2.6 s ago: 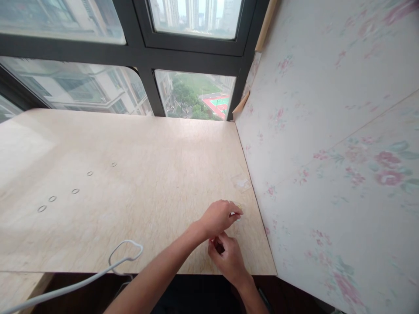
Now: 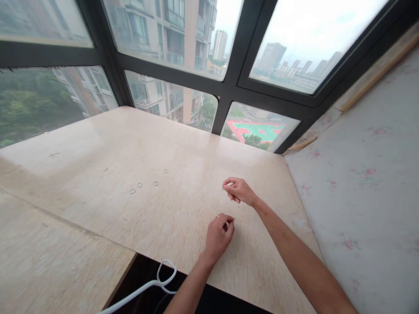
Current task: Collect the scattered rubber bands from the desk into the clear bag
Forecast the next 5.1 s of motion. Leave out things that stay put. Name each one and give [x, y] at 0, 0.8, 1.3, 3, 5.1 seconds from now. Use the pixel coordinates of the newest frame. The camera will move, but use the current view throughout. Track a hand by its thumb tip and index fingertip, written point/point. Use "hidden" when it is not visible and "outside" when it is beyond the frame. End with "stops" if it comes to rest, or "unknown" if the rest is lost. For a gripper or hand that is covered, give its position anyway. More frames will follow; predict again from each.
dark rubber band: [132, 191] [132, 191] [132, 191] [133, 193] [190, 190]
pale rubber band: [223, 187] [319, 254] [315, 260] hidden hidden
left hand: [230, 224]/[234, 223] [236, 224]/[236, 224] [236, 223]/[236, 224] [131, 197]/[130, 196] [190, 191]/[189, 192]
right hand: [223, 186]/[223, 188] [322, 258]/[321, 260] [319, 265]/[316, 267] unknown

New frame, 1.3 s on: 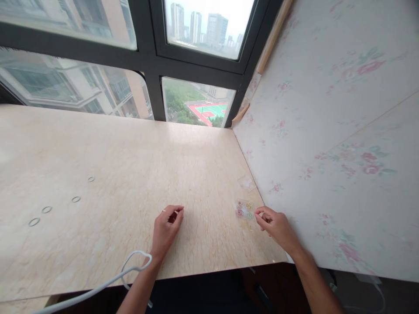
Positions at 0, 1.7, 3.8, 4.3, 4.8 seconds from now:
dark rubber band: [34, 222] [25, 229] [115, 196] [238, 200] [252, 211]
left hand: [181, 211]/[183, 211] [20, 236]/[22, 234] [111, 197]/[112, 199] [237, 201]/[236, 202] [248, 212]/[247, 215]

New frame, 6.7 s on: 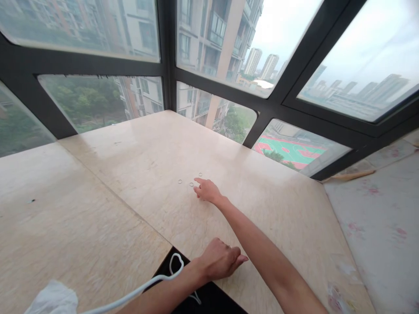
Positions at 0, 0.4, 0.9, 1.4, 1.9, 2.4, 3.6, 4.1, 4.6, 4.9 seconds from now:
dark rubber band: [180, 181] [180, 181] [180, 181] [180, 181] [180, 181] [180, 181] [180, 181] [184, 182] [238, 200] [312, 250]
dark rubber band: [191, 184] [193, 186] [207, 190] [288, 236] outside outside hidden hidden hidden hidden
left hand: [245, 258]/[232, 260] [245, 257]/[233, 259] [245, 258]/[233, 260] [246, 253]/[236, 253] [236, 247]/[233, 252] [236, 246]/[232, 250] [181, 182]/[180, 175] [179, 184]/[184, 183] [236, 200]/[240, 200] [309, 249]/[317, 252]
right hand: [196, 188]/[193, 183] [195, 187]/[195, 190] [210, 192]/[207, 194] [296, 239]/[290, 240] outside outside unknown

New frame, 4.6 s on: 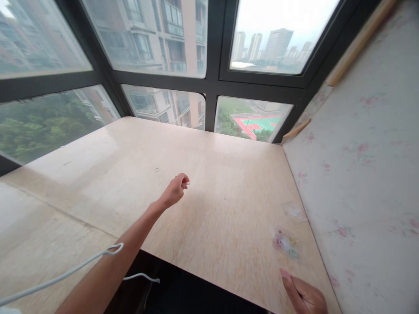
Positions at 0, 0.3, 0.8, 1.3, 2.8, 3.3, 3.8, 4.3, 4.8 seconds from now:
dark rubber band: [189, 184] [252, 208] [304, 243] hidden hidden hidden hidden hidden hidden
green rubber band: [157, 169] [157, 169] [157, 169] [157, 169] [157, 169] [157, 169] [169, 176] [212, 183] [292, 233]
left hand: [184, 184]/[187, 184] [247, 208]/[252, 208] [304, 241]/[307, 246] [304, 239]/[305, 242] [217, 272]/[214, 274] unknown
right hand: [282, 275]/[293, 303] [288, 272]/[305, 303] [291, 272]/[305, 304] [291, 272]/[306, 303] [157, 175]/[160, 174] [156, 171]/[159, 172] [171, 178]/[170, 177] [210, 185]/[213, 187] [295, 232]/[295, 236]

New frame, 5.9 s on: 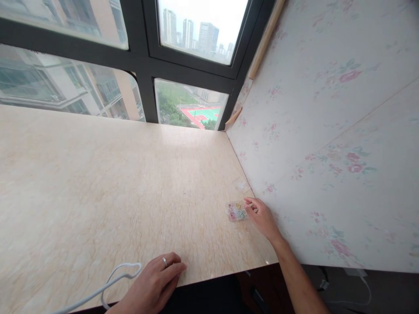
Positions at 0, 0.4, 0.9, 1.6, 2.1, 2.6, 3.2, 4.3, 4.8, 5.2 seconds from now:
clear plastic box lid: [241, 185] [241, 185] [240, 185] [237, 203] [243, 216] [242, 213] [240, 210] [238, 212] stops
left hand: [176, 271]/[188, 271] [175, 273]/[187, 272] [174, 275]/[187, 272] [212, 228]/[212, 199] [237, 224]/[249, 200] [234, 223]/[236, 198] [242, 218]/[239, 198] [242, 220]/[235, 201] [237, 221]/[234, 201] [235, 222]/[232, 204]
right hand: [247, 204]/[243, 199] [242, 190]/[243, 180] [236, 186]/[238, 176] [244, 186]/[227, 193] [245, 195]/[232, 211] [260, 205]/[242, 200] [247, 214]/[247, 196] [244, 217]/[244, 199] stops

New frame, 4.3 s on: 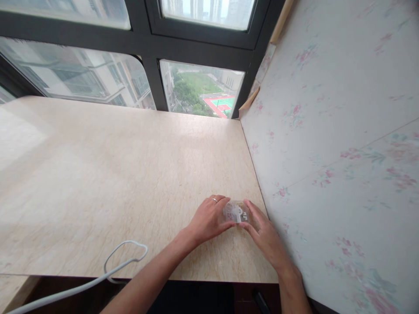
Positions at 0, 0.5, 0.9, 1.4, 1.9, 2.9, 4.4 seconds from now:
left hand: [237, 225]/[233, 201] [232, 224]/[232, 200] [229, 225]/[229, 203] [232, 224]/[230, 205] [232, 224]/[228, 204] [136, 222]/[135, 227] [142, 221]/[143, 225]
right hand: [242, 221]/[245, 199] [242, 220]/[244, 200] [242, 220]/[245, 200] [241, 219]/[241, 200] [242, 221]/[239, 203] [147, 221]/[158, 238] [146, 231]/[153, 248]

